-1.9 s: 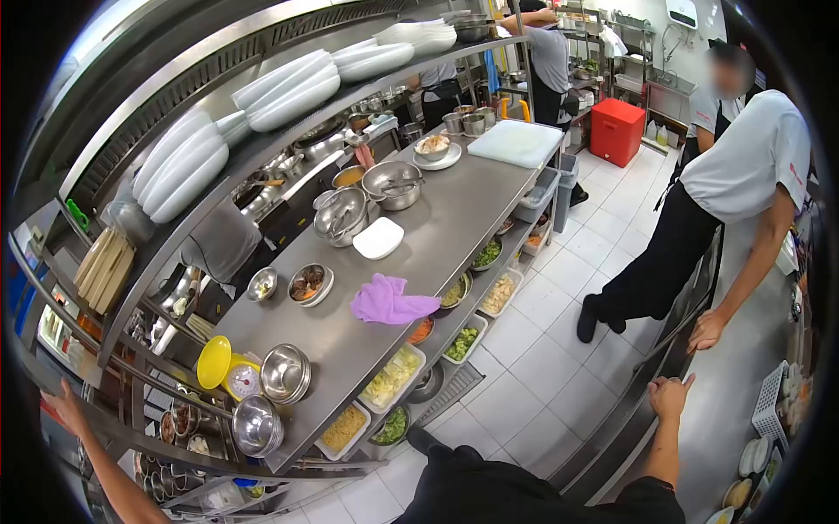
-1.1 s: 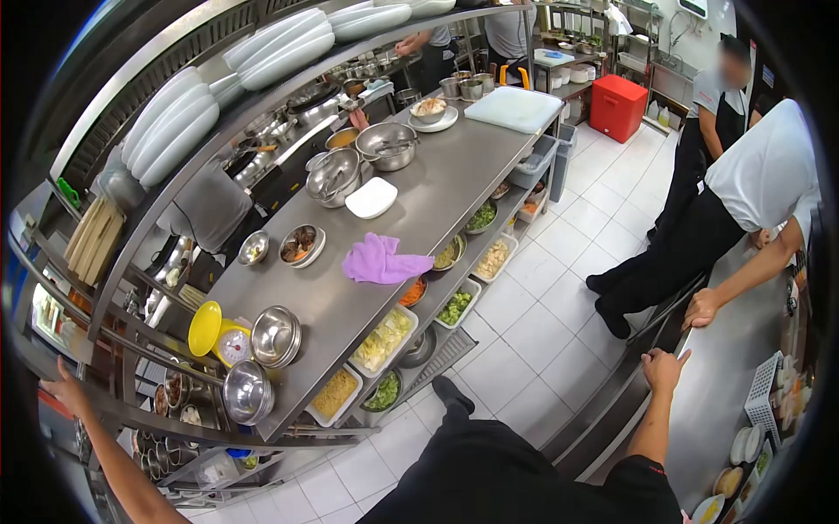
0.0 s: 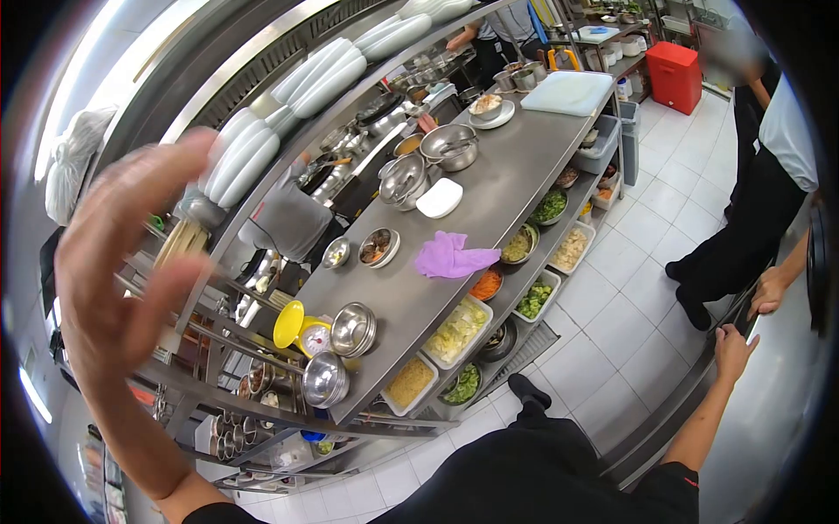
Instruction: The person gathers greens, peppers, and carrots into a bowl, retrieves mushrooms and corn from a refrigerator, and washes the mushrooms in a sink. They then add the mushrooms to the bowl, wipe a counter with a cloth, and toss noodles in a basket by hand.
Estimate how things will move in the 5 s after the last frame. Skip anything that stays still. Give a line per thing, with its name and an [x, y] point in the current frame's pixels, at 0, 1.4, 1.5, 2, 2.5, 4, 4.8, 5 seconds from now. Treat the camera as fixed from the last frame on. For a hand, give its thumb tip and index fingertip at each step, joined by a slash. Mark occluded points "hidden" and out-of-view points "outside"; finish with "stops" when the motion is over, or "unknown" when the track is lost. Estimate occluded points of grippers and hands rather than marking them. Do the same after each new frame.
left hand: [209, 280]/[200, 159] [405, 446]/[482, 422] [403, 454]/[449, 404] [434, 489]/[432, 483] [441, 466]/[439, 460] [440, 451]/[438, 450] [431, 468]/[432, 468] [419, 480]/[424, 482]

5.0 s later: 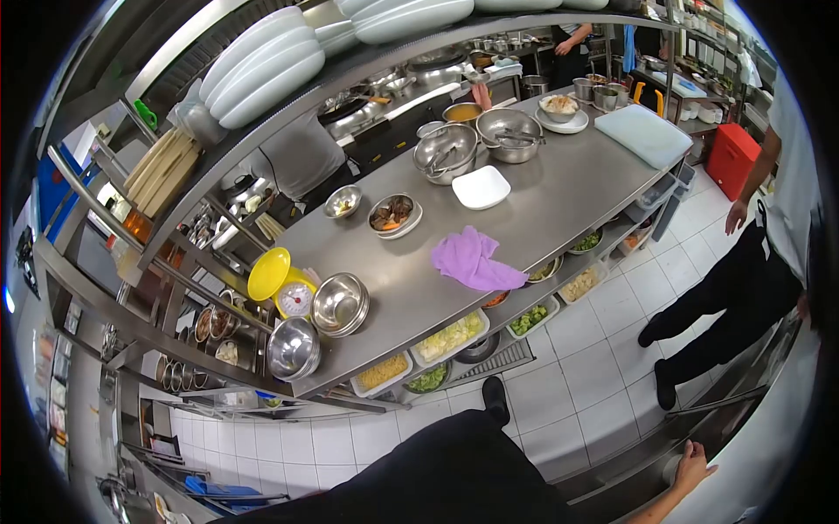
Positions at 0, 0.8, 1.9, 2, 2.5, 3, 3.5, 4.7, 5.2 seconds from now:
left hand: [371, 488]/[375, 487] [372, 478]/[378, 476] [414, 473]/[413, 449] [436, 472]/[440, 446] [466, 474]/[472, 470] outside/[510, 504] outside outside [371, 429]/[365, 430]
right hand: [692, 442]/[695, 445] [692, 441]/[695, 445] [694, 440]/[697, 444] [694, 439]/[697, 442] [692, 440]/[697, 441] [692, 439]/[697, 441] [673, 442]/[680, 436] [601, 442]/[612, 434] [482, 448]/[482, 442]

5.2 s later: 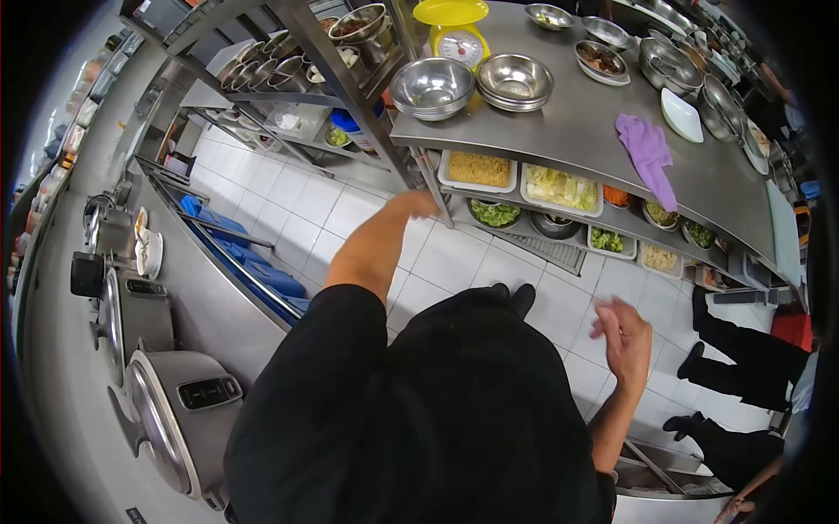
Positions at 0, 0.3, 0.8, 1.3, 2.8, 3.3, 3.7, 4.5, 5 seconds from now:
white plastic noodle basket: [478, 170] [478, 170] [478, 183] [468, 201] [182, 160] [172, 125] [186, 100] [199, 84] [195, 83]
left hand: [447, 217]/[435, 215] [473, 205]/[468, 204] [472, 179]/[476, 193] [465, 224]/[466, 224] [199, 199]/[202, 199] [182, 151]/[187, 150] [194, 116]/[200, 116] [193, 99]/[195, 99] [198, 89]/[202, 86]
right hand: [602, 313]/[598, 308] [446, 363]/[443, 323] [573, 424]/[572, 422] [611, 330]/[611, 327] [214, 148]/[218, 139] [196, 117]/[201, 101] [195, 117]/[200, 97] [196, 90]/[196, 89] [203, 79]/[213, 72]

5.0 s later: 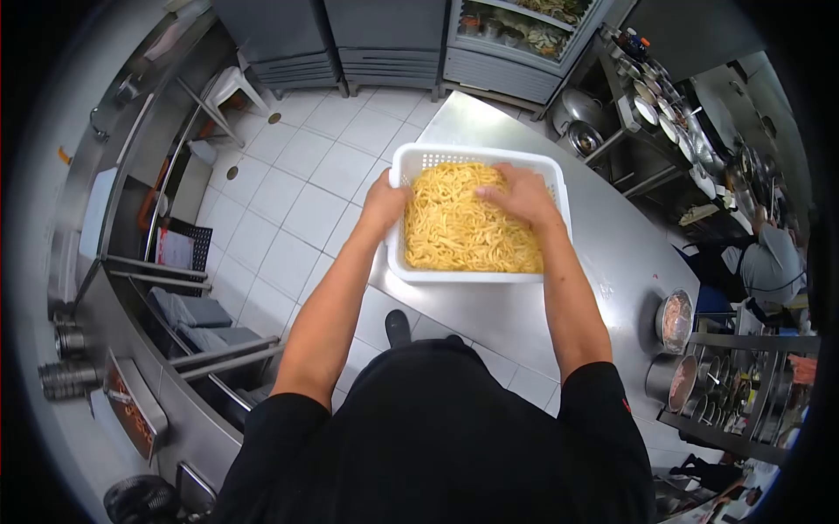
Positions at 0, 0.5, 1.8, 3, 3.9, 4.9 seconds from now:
white plastic noodle basket: [478, 215] [480, 243] [513, 315] stops
clump of yellow noodles: hidden hidden [493, 263] [511, 293] [502, 314] [535, 263]
left hand: [408, 194]/[406, 174] [414, 197]/[412, 166] [489, 250]/[469, 251] [498, 302]/[483, 283] [470, 326]/[485, 297] [507, 266]/[518, 241]
right hand: [479, 193]/[497, 168] [489, 238]/[499, 215] [475, 301]/[487, 283] [514, 324]/[517, 260] [525, 349]/[526, 299] [549, 300]/[554, 256]

